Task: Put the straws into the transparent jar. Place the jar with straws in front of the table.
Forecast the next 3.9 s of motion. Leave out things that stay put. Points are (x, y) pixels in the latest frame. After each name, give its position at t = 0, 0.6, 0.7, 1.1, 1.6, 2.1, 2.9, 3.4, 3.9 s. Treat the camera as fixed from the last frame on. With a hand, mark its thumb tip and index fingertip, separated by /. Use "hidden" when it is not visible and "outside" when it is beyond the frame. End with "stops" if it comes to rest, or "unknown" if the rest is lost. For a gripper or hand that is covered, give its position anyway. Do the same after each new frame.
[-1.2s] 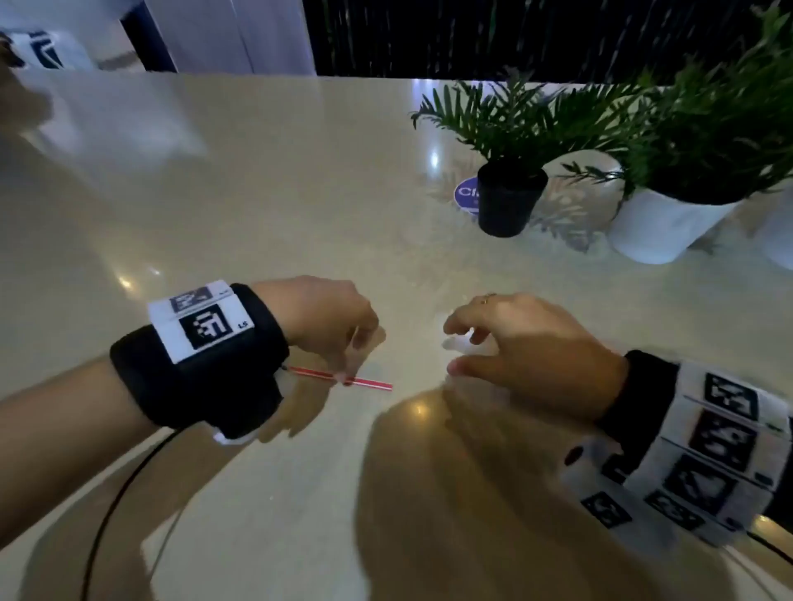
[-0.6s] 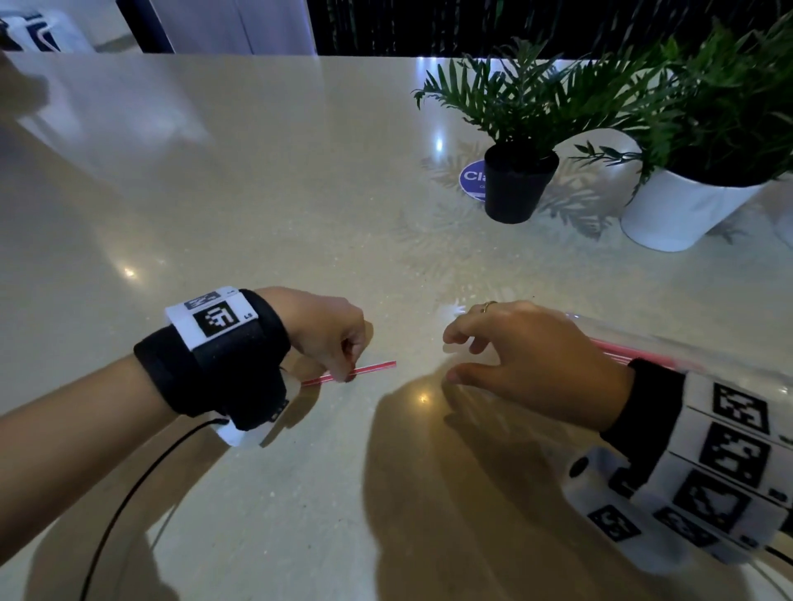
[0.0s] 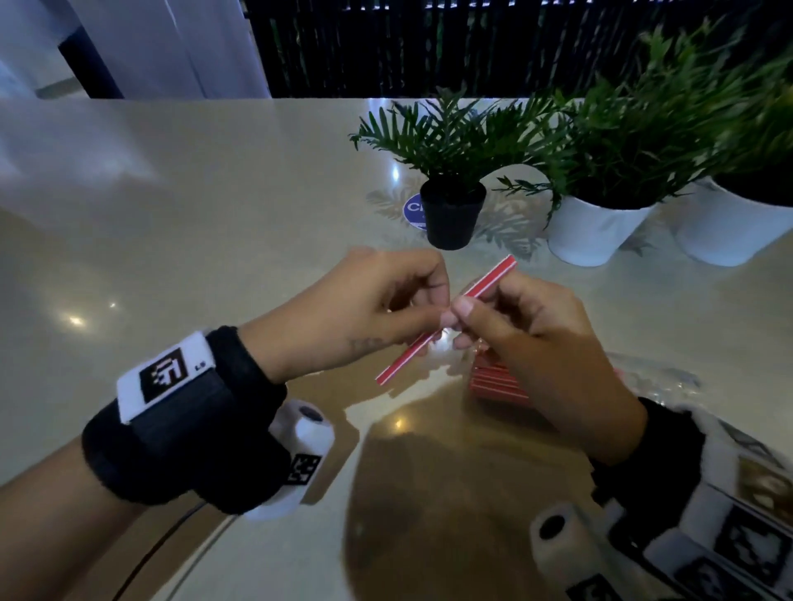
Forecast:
red and white striped straw: (446, 320) (728, 267) (732, 270) (780, 210) (708, 123) hidden hidden hidden hidden
transparent jar with red straws: (582, 384) (586, 387) (578, 393) (554, 337) (557, 304) (549, 295) (534, 261) (491, 231) (522, 226)
left hand: (467, 317)/(445, 315) (548, 431)/(576, 337) (541, 434)/(562, 350) (555, 406)/(532, 313) (559, 372)/(529, 278) (555, 365)/(520, 262) (518, 315)/(501, 220) (485, 253)/(465, 175) (512, 244)/(493, 179)
right hand: (454, 299)/(445, 314) (729, 233)/(738, 235) (743, 235)/(738, 240) (788, 175)/(783, 185) (713, 86)/(720, 73) (643, 107)/(578, 158) (500, 306)/(531, 227) (476, 250)/(509, 198) (506, 245)/(543, 194)

